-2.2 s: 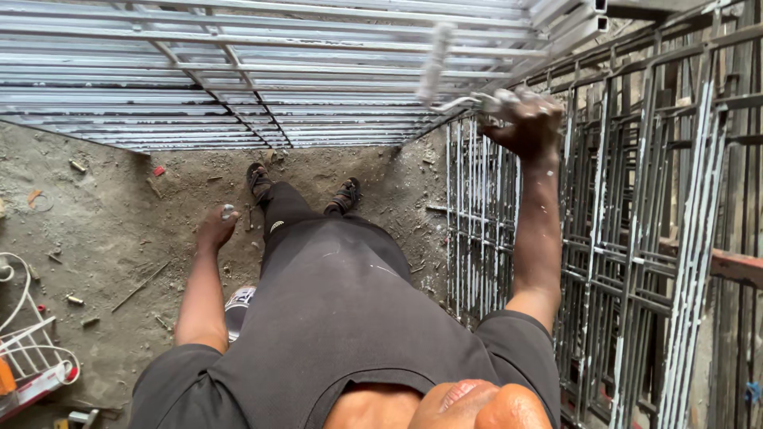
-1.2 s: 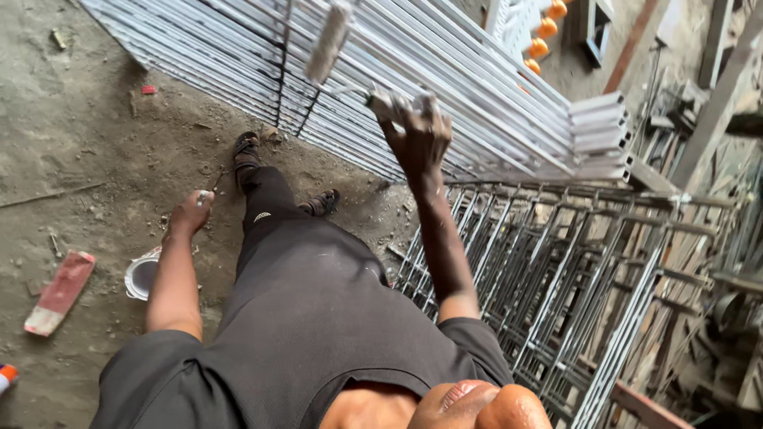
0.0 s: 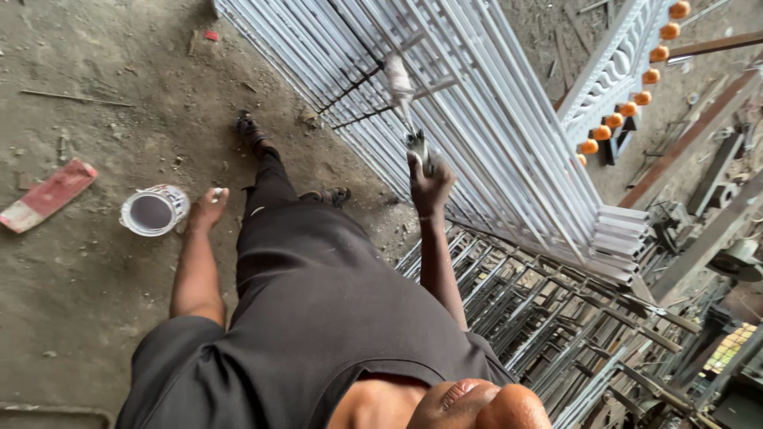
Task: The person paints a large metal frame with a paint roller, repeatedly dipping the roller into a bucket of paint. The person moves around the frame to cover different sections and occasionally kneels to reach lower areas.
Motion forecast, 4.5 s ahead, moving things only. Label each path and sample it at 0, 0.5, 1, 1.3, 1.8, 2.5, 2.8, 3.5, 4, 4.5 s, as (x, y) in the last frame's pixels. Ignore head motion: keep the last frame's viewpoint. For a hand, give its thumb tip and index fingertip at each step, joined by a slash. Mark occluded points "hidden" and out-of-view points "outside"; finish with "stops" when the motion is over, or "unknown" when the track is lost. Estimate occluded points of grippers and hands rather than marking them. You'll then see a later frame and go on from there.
small paint roller: (405, 105) (383, 120) (369, 111) (371, 106) (373, 112) (360, 96) (369, 109) (366, 92) (348, 96) (358, 88)
left hand: (235, 180)/(225, 182) (223, 124)/(214, 126) (221, 109)/(209, 110) (235, 116)/(221, 120) (241, 151)/(226, 153) (237, 153)/(231, 159) (238, 145)/(232, 146) (200, 84)/(191, 84) (210, 41)/(206, 36) (230, 25)/(237, 35)
right hand: (410, 153)/(418, 159) (398, 165)/(409, 161) (390, 157)/(398, 140) (393, 152)/(406, 138) (396, 152)/(401, 146) (385, 133)/(389, 130) (390, 147)/(394, 139) (329, 129)/(351, 123) (312, 103)/(345, 106) (308, 95)/(344, 98)

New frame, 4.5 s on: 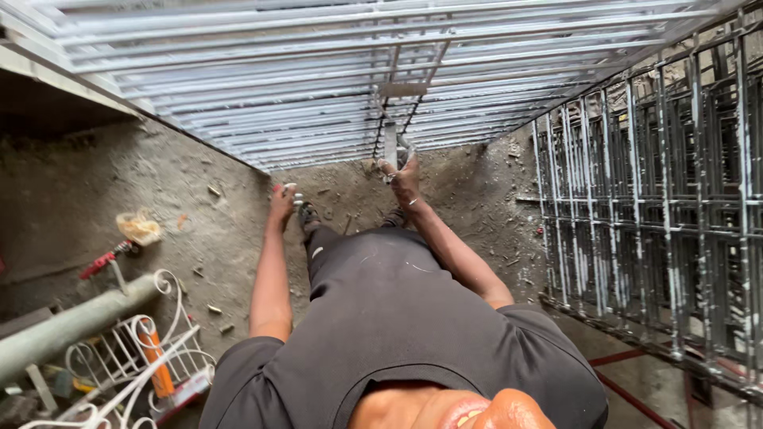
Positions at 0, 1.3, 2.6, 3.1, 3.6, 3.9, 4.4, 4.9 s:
small paint roller: (396, 114) (396, 103) (380, 128) (379, 118) (376, 113) (392, 148) (374, 118) (290, 133)
left hand: (299, 172)/(304, 172) (269, 203)/(266, 204) (231, 226)/(232, 230) (229, 222)/(227, 221) (233, 232)/(233, 232) (240, 234)/(234, 229) (233, 228)/(229, 222) (231, 238)/(227, 235)
right hand: (377, 155)/(395, 130) (386, 139)/(388, 126) (369, 140)/(358, 128) (357, 128)/(362, 121) (360, 128)/(367, 116) (370, 160)/(371, 148) (359, 123)/(358, 106) (275, 150)/(277, 136)

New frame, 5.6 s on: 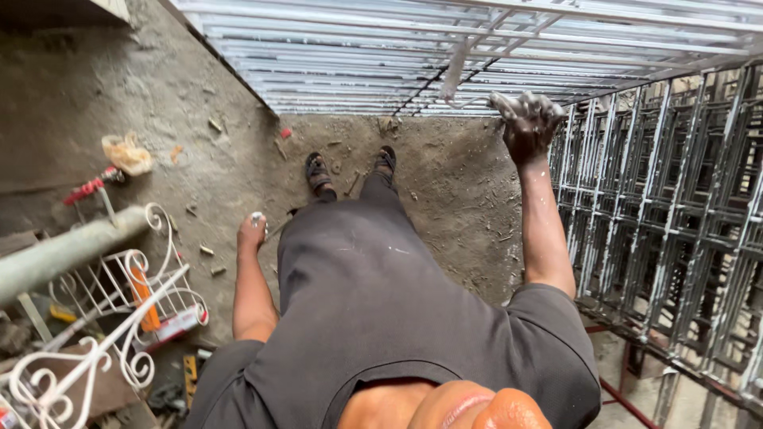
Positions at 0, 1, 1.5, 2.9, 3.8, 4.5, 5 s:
small paint roller: (461, 88) (359, 64) (286, 58) (329, 62) (420, 67) (401, 53) (398, 46)
left hand: (270, 206)/(259, 204) (339, 230)/(328, 232) (311, 235)/(308, 236) (288, 214)/(285, 216) (311, 236)/(304, 240) (309, 217)/(300, 220) (321, 231)/(314, 234)
right hand: (503, 101)/(497, 96) (408, 65)/(392, 65) (338, 62)/(340, 67) (384, 62)/(370, 63) (470, 75)/(450, 75) (434, 73)/(433, 55) (440, 59)/(438, 54)

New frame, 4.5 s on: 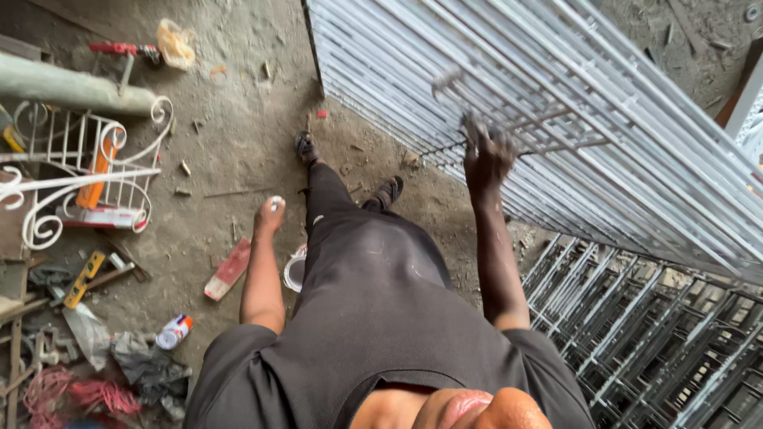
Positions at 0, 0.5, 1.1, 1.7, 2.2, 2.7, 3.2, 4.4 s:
small paint roller: (454, 101) (455, 95) (373, 38) (406, 81) (317, 5) (297, 19) outside (328, 38)
left hand: (291, 190)/(283, 188) (294, 209)/(286, 208) (273, 213)/(267, 211) (278, 211)/(272, 210) (266, 222)/(262, 221) (203, 169)/(199, 169) (181, 117)/(177, 115) (202, 134)/(200, 130)
right hand: (471, 135)/(479, 119) (483, 127)/(484, 121) (388, 60)/(386, 43) (419, 116)/(427, 109) (327, 22)/(340, 15) (294, 45)/(303, 43) (284, 27)/(285, 25) (327, 64)/(346, 56)

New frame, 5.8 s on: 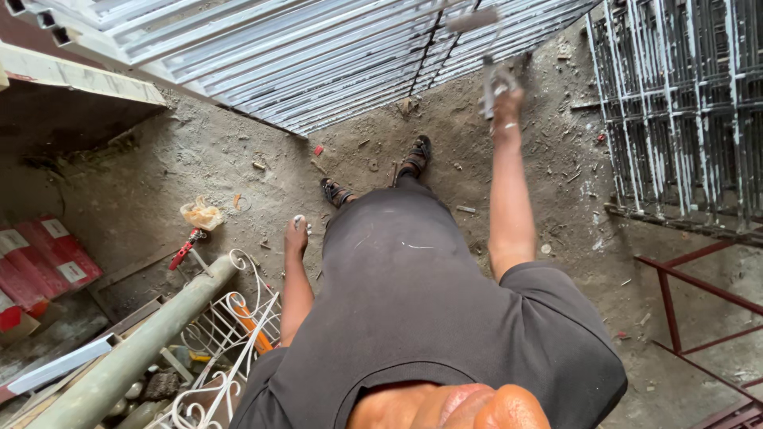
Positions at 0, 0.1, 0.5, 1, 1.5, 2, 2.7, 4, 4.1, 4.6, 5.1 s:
small paint roller: (484, 45) (459, 50) (446, 50) (447, 45) (439, 46) (440, 56) (387, 85) (321, 104) (345, 97) (417, 66) (391, 75)
left hand: (306, 207)/(305, 207) (310, 200)/(309, 202) (324, 199)/(321, 202) (307, 198)/(323, 202) (287, 222)/(303, 226) (263, 227)/(274, 229) (259, 248)/(265, 257) (278, 242)/(283, 246) (271, 242)/(278, 244) (270, 265)/(273, 270) (268, 245)/(271, 247)
right hand: (500, 69)/(488, 75) (479, 76)/(469, 77) (464, 64)/(454, 70) (463, 69)/(452, 71) (433, 62)/(435, 70) (424, 68)/(453, 77) (385, 99)/(374, 98) (336, 122)/(325, 128) (355, 115)/(340, 120) (414, 91)/(414, 85) (403, 100)/(397, 90)

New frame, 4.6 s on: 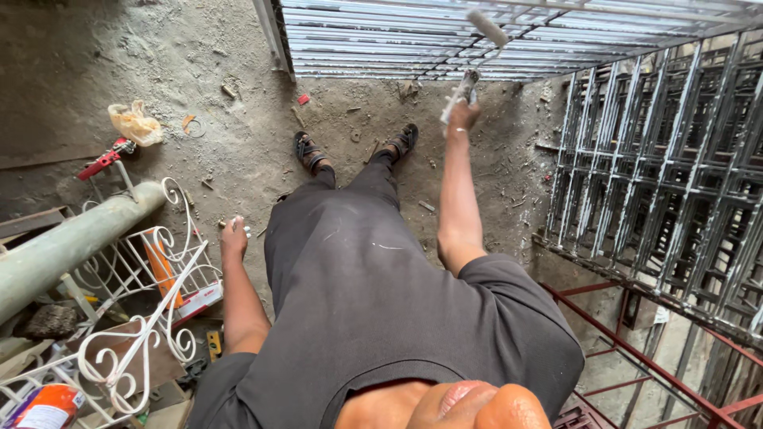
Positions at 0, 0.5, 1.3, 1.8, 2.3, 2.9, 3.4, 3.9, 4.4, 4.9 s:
small paint roller: (480, 52) (452, 50) (384, 16) (333, 18) (320, 8) (283, 45) (281, 29) outside (277, 15) (343, 28)
left hand: (242, 206)/(239, 213) (250, 183)/(247, 187) (278, 205)/(279, 207) (317, 213)/(318, 216) (301, 214)/(302, 218) (253, 230)/(254, 231) (264, 231)/(265, 236) (242, 206)/(233, 209) (237, 217)/(234, 218) (244, 215)/(248, 220)
right hand: (469, 75)/(467, 69) (454, 80)/(449, 67) (408, 28)/(410, 25) (329, 23)/outside (330, 38)/(339, 24) (282, 41)/(284, 51) (292, 16)/(287, 30) outside/(301, 5) (287, 9)/(279, 12) (351, 70)/(364, 49)

